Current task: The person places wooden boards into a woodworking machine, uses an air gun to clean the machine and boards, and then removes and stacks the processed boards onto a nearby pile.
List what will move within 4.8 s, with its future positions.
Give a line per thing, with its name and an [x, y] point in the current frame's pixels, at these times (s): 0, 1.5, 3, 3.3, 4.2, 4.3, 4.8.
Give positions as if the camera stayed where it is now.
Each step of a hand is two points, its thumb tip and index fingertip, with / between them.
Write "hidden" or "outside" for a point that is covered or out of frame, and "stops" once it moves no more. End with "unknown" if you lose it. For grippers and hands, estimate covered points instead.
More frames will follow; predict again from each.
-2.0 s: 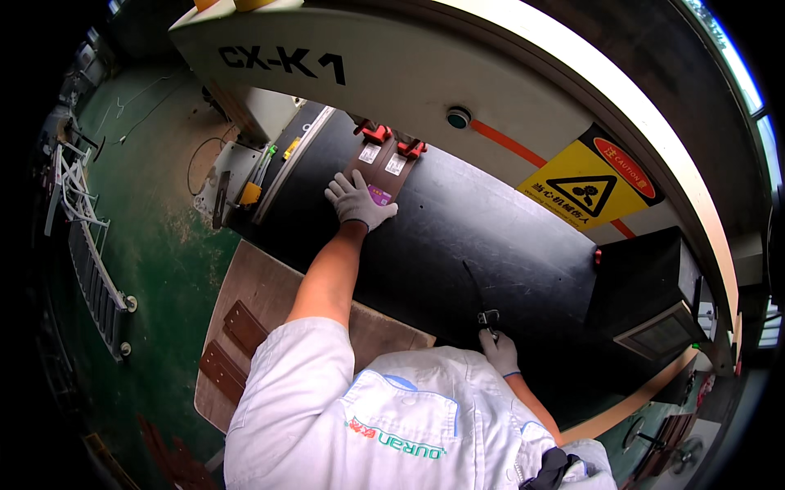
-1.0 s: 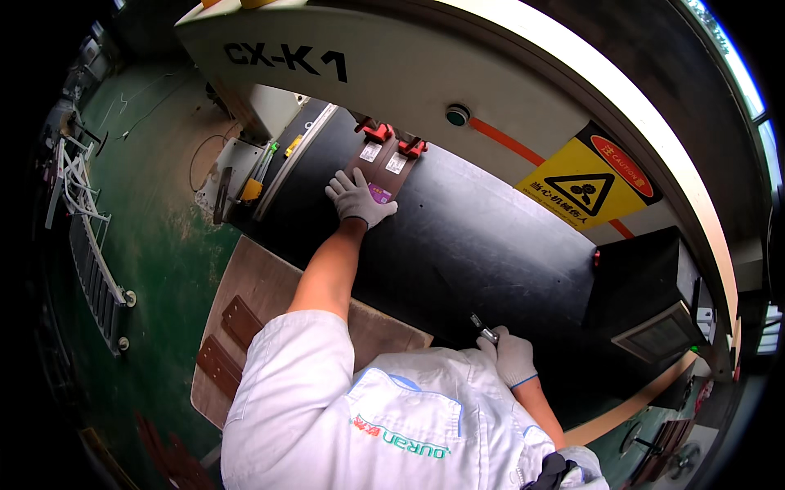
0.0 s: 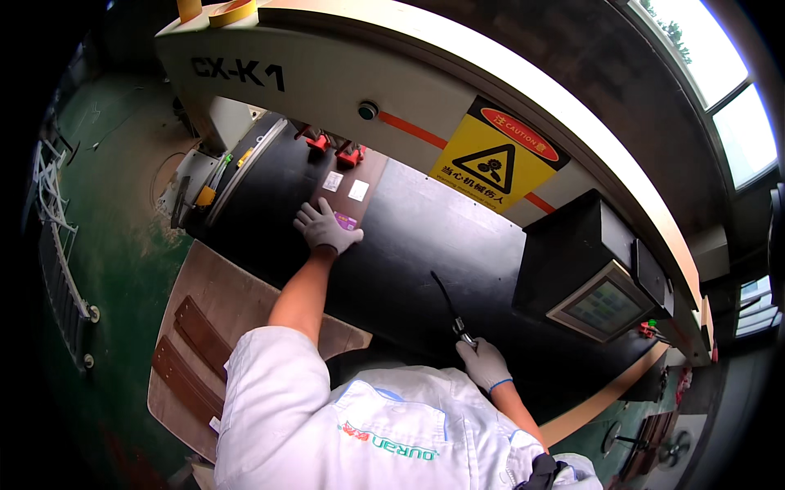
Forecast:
air gun with long nozzle: [460, 327] [287, 438] outside outside outside outside outside
pair of short brown boards with purple label: [345, 192] [272, 441] hidden hidden hidden hidden [219, 451]
left hand: [357, 240]/[320, 204] [306, 456]/[281, 443] outside outside outside outside outside
right hand: [460, 343]/[470, 350] [312, 452]/[312, 451] outside outside outside outside outside/[301, 487]

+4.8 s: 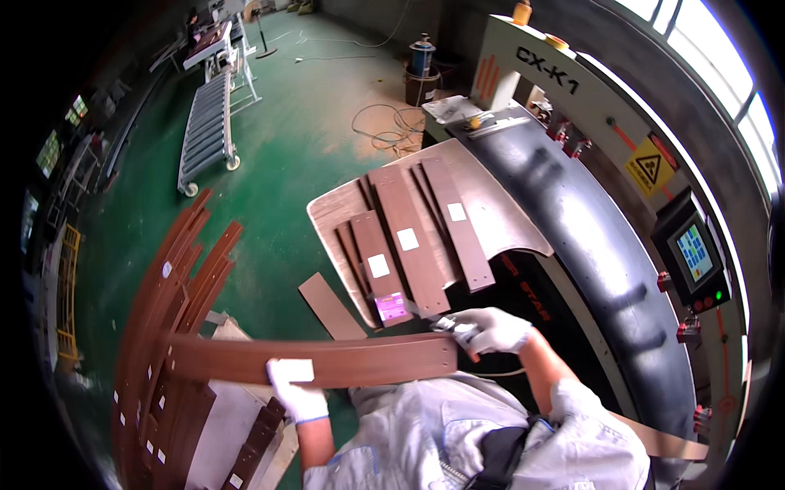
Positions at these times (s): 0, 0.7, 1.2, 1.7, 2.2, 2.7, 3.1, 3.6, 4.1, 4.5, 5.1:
air gun with long nozzle: [446, 325] [546, 287] [506, 249] [567, 262] [557, 244] [524, 212] [515, 201] [519, 208] [547, 191] [595, 173] [579, 219]
long brown board with white label: [307, 364] [506, 246] [467, 206] [556, 213] [562, 205] [539, 184] [531, 176] stops
long brown board with white label: hidden hidden hidden [524, 213] [534, 189] [527, 169] [520, 163] stops
left hand: [271, 363]/[284, 357] [496, 230]/[492, 242] [468, 230]/[447, 227] [525, 249]/[514, 246] [518, 216]/[511, 198] [481, 221]/[499, 202] [469, 207]/[487, 191] [474, 211]/[489, 195] [474, 211]/[489, 194] [470, 210]/[488, 191] [467, 208]/[485, 191]
right hand: [473, 349]/[449, 321] [543, 310]/[532, 297] [512, 267]/[510, 265] [560, 274]/[565, 280] [552, 253]/[554, 251] [521, 218]/[530, 215] [512, 204]/[523, 200] [515, 210]/[527, 207] [538, 196]/[536, 204] [589, 176]/[583, 184] [576, 223]/[579, 234]

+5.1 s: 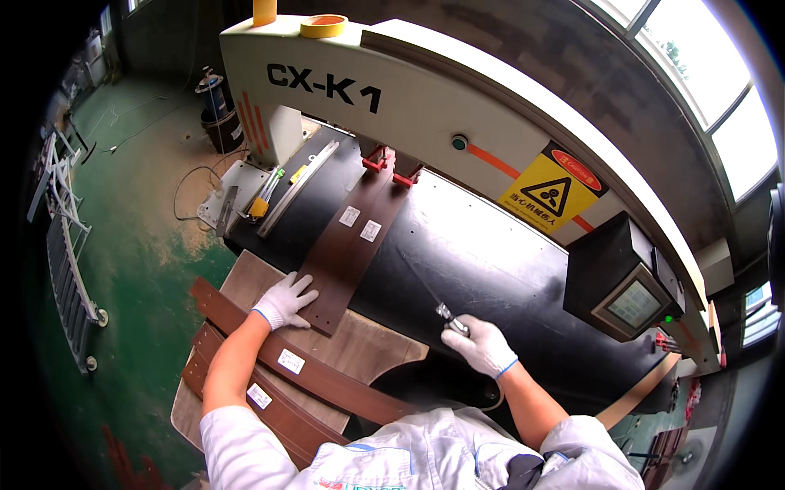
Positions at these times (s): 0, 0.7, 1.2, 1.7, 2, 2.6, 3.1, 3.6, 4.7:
air gun with long nozzle: [448, 317] [477, 382] [467, 381] [506, 336] [506, 333] [489, 348] [372, 406] [401, 392] [502, 408]
pair of long brown boards: [291, 361] [295, 359] [289, 376] [282, 375] [283, 368] [279, 359] stops
left hand: [306, 326]/[315, 292] [339, 337]/[322, 321] [344, 377]/[333, 371] [335, 379]/[328, 374] [334, 372]/[312, 355] [327, 368]/[304, 349] [329, 363]/[307, 348] [250, 344]/[223, 333] [341, 308]/[305, 267]
right hand: [445, 335]/[455, 334] [486, 391]/[494, 389] [477, 390]/[484, 387] [504, 333]/[501, 350] [505, 330]/[501, 346] [486, 357]/[497, 363] [391, 411]/[403, 393] [410, 407]/[420, 391] [492, 418]/[495, 423]

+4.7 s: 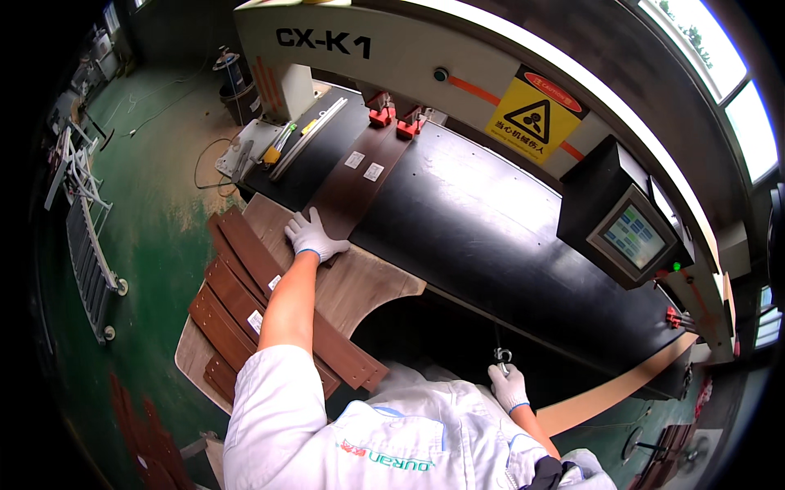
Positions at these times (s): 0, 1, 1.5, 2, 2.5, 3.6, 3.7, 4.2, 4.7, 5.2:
air gun with long nozzle: [502, 358] [479, 270] [490, 236] [457, 245] [395, 218] [397, 195] [418, 196] [439, 160] [384, 263] [521, 278]
long brown board with white label: [365, 187] [367, 187] [470, 266] [448, 234] [390, 210] [364, 187] [364, 186] [363, 185] [364, 186] [357, 188]
long brown board with white label: [345, 175] [347, 176] [465, 231] [430, 215] [371, 192] [343, 175] stops
left hand: [341, 246]/[309, 208] [350, 258]/[311, 216] [442, 287]/[439, 237] [413, 331]/[411, 282] [341, 303]/[350, 264] [312, 267]/[318, 240] [311, 267]/[317, 239] [307, 266]/[315, 238] [305, 265]/[314, 238] [297, 261]/[299, 238]
right hand: [491, 368]/[494, 374] [483, 285]/[485, 281] [489, 252]/[489, 249] [454, 257]/[452, 250] [400, 234]/[400, 214] [393, 206]/[400, 208] [409, 208]/[413, 212] [428, 169]/[425, 179] [395, 273]/[408, 269] [522, 289]/[531, 290]

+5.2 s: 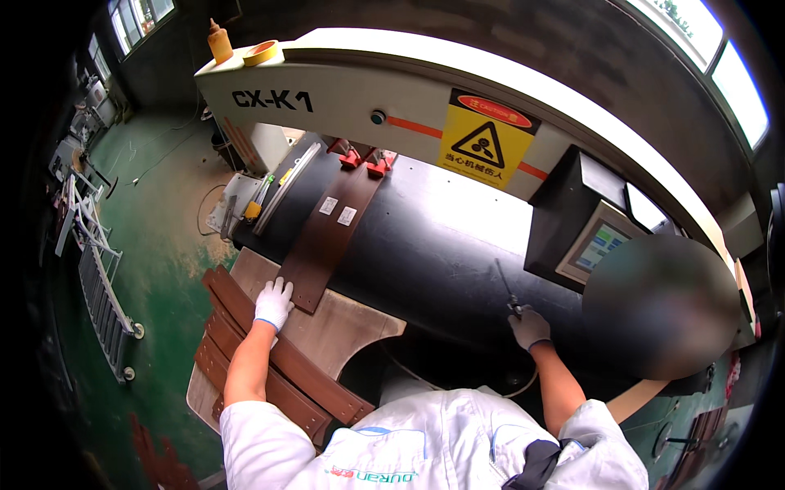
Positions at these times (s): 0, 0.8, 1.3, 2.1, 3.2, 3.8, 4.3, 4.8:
air gun with long nozzle: [514, 305] [489, 351] [497, 332] [496, 334] [505, 326] [493, 334] [496, 330] [498, 327]
left hand: [291, 305]/[290, 284] [336, 320]/[326, 305] [330, 298]/[289, 264] [327, 293]/[291, 259] unknown
right hand: [515, 317]/[525, 316] [493, 363]/[504, 358] [495, 346]/[503, 351] [490, 347]/[499, 352] [495, 333]/[503, 343] [483, 344]/[500, 345] [489, 338]/[502, 340] [492, 334]/[504, 336]

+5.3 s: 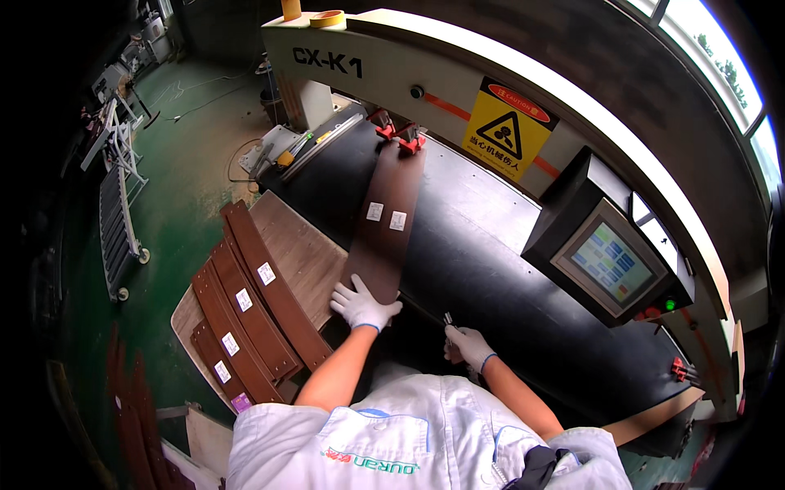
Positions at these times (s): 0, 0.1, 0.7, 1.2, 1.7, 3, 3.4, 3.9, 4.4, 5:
air gun with long nozzle: [450, 323] [441, 328] [442, 335] [389, 360] [332, 419] [203, 448] [297, 412] [430, 419] [377, 339] [451, 333]
long brown board with white label: [396, 228] [414, 257] [417, 316] [314, 334] [205, 477] outside outside hidden hidden hidden
long brown board with white label: [373, 219] [387, 250] [400, 296] [287, 261] hidden hidden hidden hidden hidden hidden
pair of long brown boards: [266, 277] [266, 277] [266, 277] [266, 277] [266, 277] [266, 277] [266, 277] [268, 288] [294, 303] [343, 284]
left hand: [394, 308]/[350, 277] [409, 339]/[368, 315] [444, 355]/[424, 352] [372, 356]/[379, 342] [219, 423]/[226, 413] [220, 489]/outside [216, 452]/[211, 450] [323, 346]/[328, 344] [364, 361]/[376, 358] [360, 297]/[374, 304]
right hand: [446, 327]/[446, 343] [440, 326]/[439, 341] [438, 344]/[441, 348] [393, 380]/[397, 372] [348, 432]/[340, 421] [212, 458]/[218, 456] [301, 429]/[313, 427] [420, 428]/[426, 432] [372, 360]/[385, 352] [437, 355]/[438, 350]

